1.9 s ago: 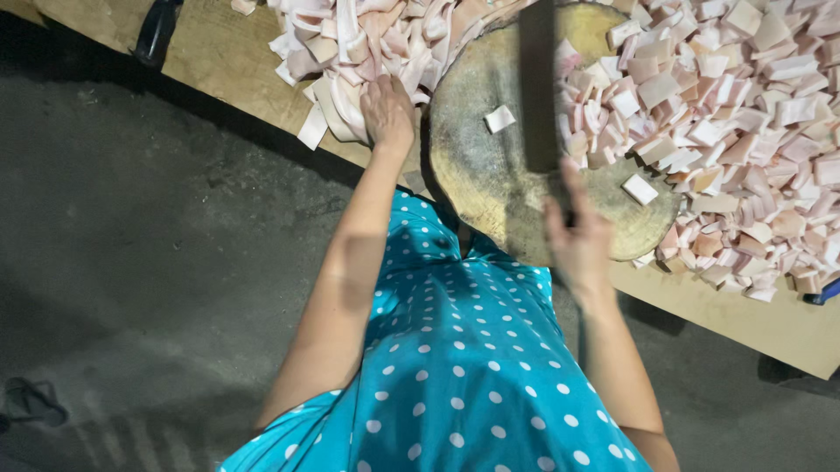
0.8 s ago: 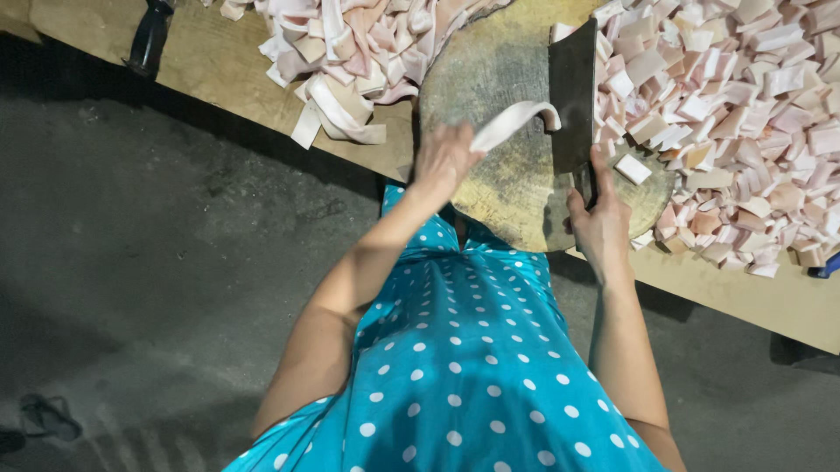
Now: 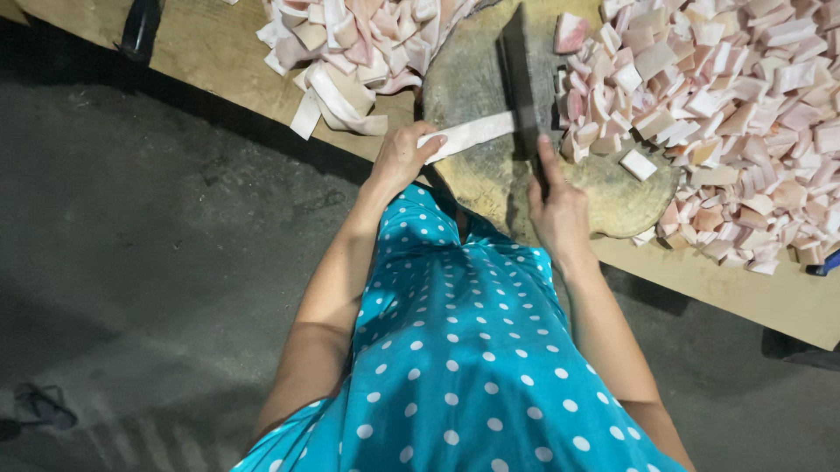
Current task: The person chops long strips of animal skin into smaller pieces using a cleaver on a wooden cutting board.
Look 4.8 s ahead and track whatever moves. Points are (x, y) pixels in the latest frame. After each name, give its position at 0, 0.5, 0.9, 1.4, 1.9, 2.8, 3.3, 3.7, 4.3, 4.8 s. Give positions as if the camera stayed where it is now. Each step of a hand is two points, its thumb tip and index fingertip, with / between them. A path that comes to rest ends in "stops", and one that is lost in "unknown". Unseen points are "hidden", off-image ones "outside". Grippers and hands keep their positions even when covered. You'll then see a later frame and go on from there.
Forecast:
metal cleaver: (522, 92) (566, 78) (608, 74) (547, 84) (522, 87) (520, 78) (562, 80) (595, 92) (555, 99) (593, 94)
pale skin strip: (470, 134) (484, 122) (481, 122) (480, 124) (478, 124) (475, 128) (503, 115) (500, 112) (495, 105) hidden
left hand: (442, 139)/(435, 135) (456, 127)/(448, 122) (465, 124)/(450, 118) (451, 128)/(447, 119) (454, 132)/(447, 127) (463, 133)/(454, 130) (460, 122)/(458, 101) (489, 107)/(496, 89) (427, 56)/(429, 37) (329, 78)/(313, 67)
right hand: (533, 180)/(546, 134) (562, 165)/(597, 131) (597, 160)/(631, 118) (558, 172)/(577, 133) (539, 171)/(553, 130) (525, 180)/(550, 142) (561, 169)/(593, 123) (587, 185)/(620, 144) (561, 204)/(588, 162) (593, 174)/(614, 136)

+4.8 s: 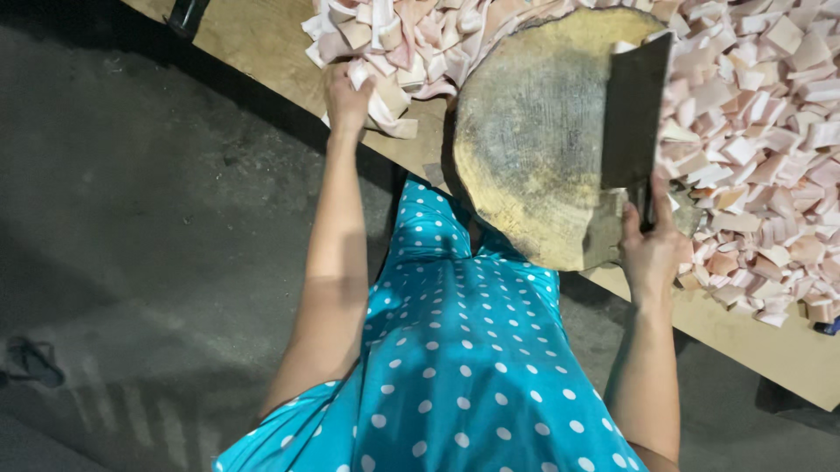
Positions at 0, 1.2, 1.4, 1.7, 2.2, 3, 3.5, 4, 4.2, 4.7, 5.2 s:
metal cleaver: (635, 126) (635, 130) (661, 118) (583, 110) (625, 103) (544, 108) (691, 98) (618, 89) (576, 95) (547, 94) (622, 97)
pale skin strip: (373, 100) (532, 136) (532, 136) (523, 135) (519, 139) (500, 142) (534, 138) (527, 139) (525, 142) (516, 155) hidden
left hand: (371, 74)/(357, 61) (485, 145)/(474, 133) (487, 152)/(481, 134) (486, 146)/(483, 136) (487, 148)/(482, 138) (486, 142)/(479, 134) (519, 139)/(517, 132) (519, 135)/(516, 134) (498, 125)/(498, 119) (515, 162)/(514, 148) (395, 85)/(391, 67)
right hand: (624, 204)/(651, 169) (617, 206)/(656, 167) (629, 205)/(672, 169) (580, 188)/(601, 151) (605, 186)/(646, 154) (551, 198)/(570, 157) (638, 196)/(690, 163) (605, 187)/(639, 145) (567, 194)/(590, 162) (560, 151)/(583, 116) (606, 203)/(639, 164)

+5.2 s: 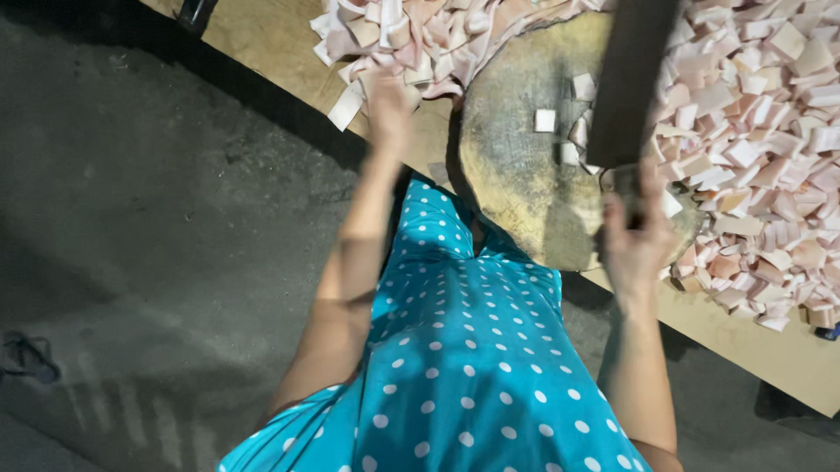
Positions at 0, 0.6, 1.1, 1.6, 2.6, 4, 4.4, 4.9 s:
metal cleaver: (630, 94) (630, 126) (637, 127) (628, 132) (658, 139) (684, 117) (669, 122) (620, 81)
pale pink skin strip: hidden (402, 53) (556, 140) (556, 133) (556, 133) (653, 82) (555, 98) (541, 103)
pale pink skin strip: hidden (397, 66) (522, 154) (519, 146) (504, 124) stops
left hand: (402, 81)/(399, 64) (409, 58)/(403, 38) (507, 150)/(524, 147) (513, 112)/(518, 94) (524, 74)/(518, 28) (629, 65)/(627, 27) (508, 95)/(503, 81) (503, 93)/(499, 80)
right hand: (612, 199)/(646, 161) (618, 206)/(648, 177) (616, 208)/(659, 169) (607, 221)/(641, 184) (625, 246)/(664, 216) (664, 206)/(699, 171) (651, 208)/(688, 169) (611, 158)/(639, 118)

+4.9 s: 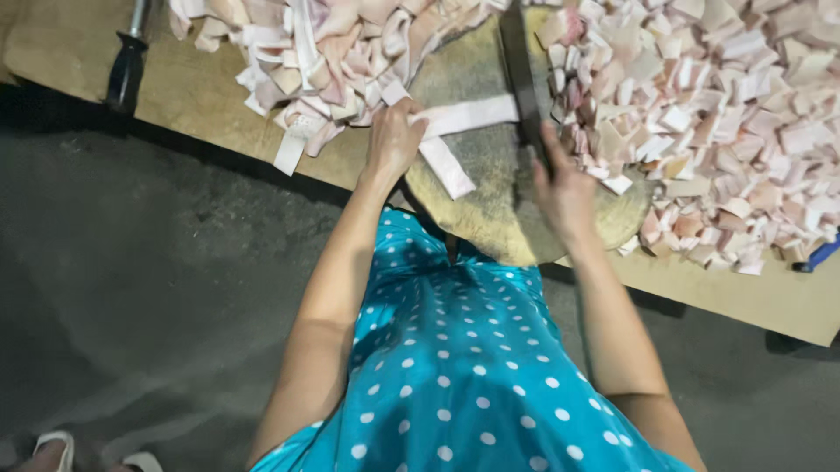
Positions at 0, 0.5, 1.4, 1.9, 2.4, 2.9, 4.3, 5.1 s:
metal cleaver: (521, 85) (620, 56) (551, 80) (527, 82) (502, 93) (490, 84) (685, 130) (788, 53)
pale pink skin strip: (463, 115) (471, 115) (469, 117) (474, 106) (480, 114) (485, 108) hidden hidden
pile of chopped skin pieces: (702, 125) (702, 125) (702, 125) (702, 125) (702, 125) (702, 125) (692, 107) (701, 103)
left hand: (424, 114)/(417, 103) (430, 125)/(422, 116) (448, 119)/(438, 112) (457, 114)/(450, 106) (469, 107)/(460, 97) (459, 99)/(459, 94) (636, 145)/(673, 69) (701, 49)/(730, 4)
right hand: (535, 158)/(547, 117) (598, 133)/(645, 94) (561, 141)/(581, 99) (537, 159)/(550, 117) (519, 174)/(532, 137) (516, 162)/(531, 129) (630, 219)/(674, 181) (726, 116)/(764, 98)

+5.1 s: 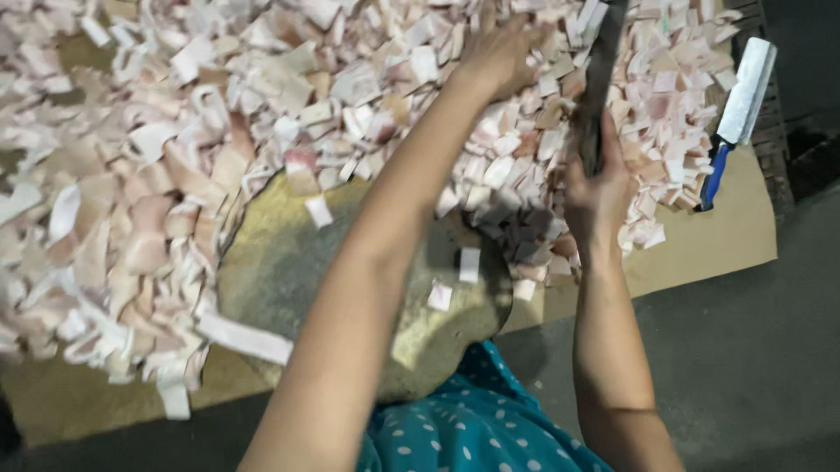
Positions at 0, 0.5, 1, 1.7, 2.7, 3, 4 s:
metal cleaver: (601, 72) (573, 103) (636, 64) (614, 159) (545, 187) (523, 162) (471, 229)
pale pink skin strip: (256, 341) (256, 341) (256, 341) (256, 341) (256, 341) (256, 341) (390, 250)
pile of chopped skin pieces: (558, 125) (642, 88) (637, 73) (655, 129) (698, 115) (521, 276) (521, 276)
left hand: (537, 72)/(546, 20) (480, 128)/(448, 44) (556, 25)/outside (533, 240)/(519, 184) (565, 27)/(583, 24) (425, 47)/(443, 36) (358, 268)/(349, 248)
right hand: (571, 149)/(602, 116) (553, 203)/(585, 167) (604, 153)/(647, 115) (588, 259)/(625, 228) (561, 280)/(583, 241) (534, 254)/(556, 215) (493, 307)/(509, 256)

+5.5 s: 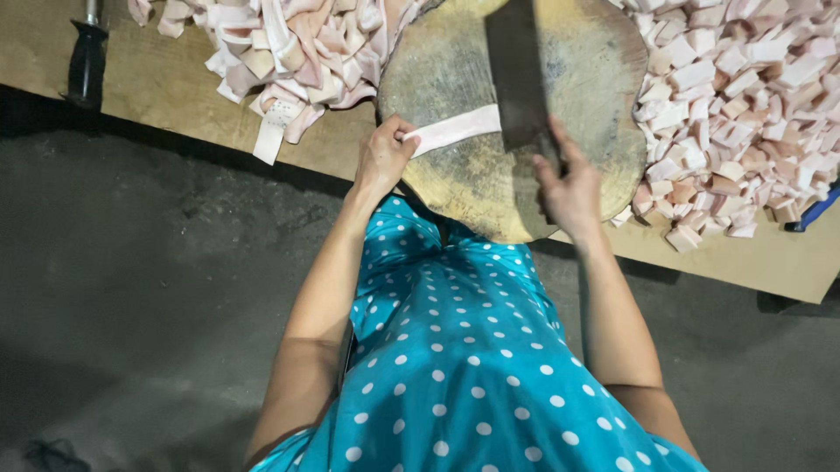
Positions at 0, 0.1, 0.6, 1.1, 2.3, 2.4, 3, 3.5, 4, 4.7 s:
metal cleaver: (521, 85) (544, 83) (502, 90) (477, 89) (458, 97) (468, 96) (446, 84) (554, 62) (487, 79) (512, 94)
pale pink skin strip: (457, 128) (454, 128) (440, 125) (437, 121) (411, 142) (411, 136) (390, 143) (396, 144) (376, 160) hidden
left hand: (416, 139)/(409, 130) (417, 138)/(411, 132) (410, 142)/(404, 135) (421, 139)/(413, 133) (436, 129)/(431, 122) (436, 132)/(430, 124) (440, 130)/(433, 119) (439, 135)/(432, 124) (443, 139)/(434, 125) (288, 128)/(272, 119)
right hand: (535, 165)/(550, 124) (553, 160)/(574, 117) (518, 163)/(530, 115) (519, 168)/(533, 125) (485, 179)/(490, 134) (494, 179)/(499, 133) (483, 173)/(485, 128) (546, 167)/(579, 120) (504, 177)/(515, 132) (522, 176)/(535, 138)

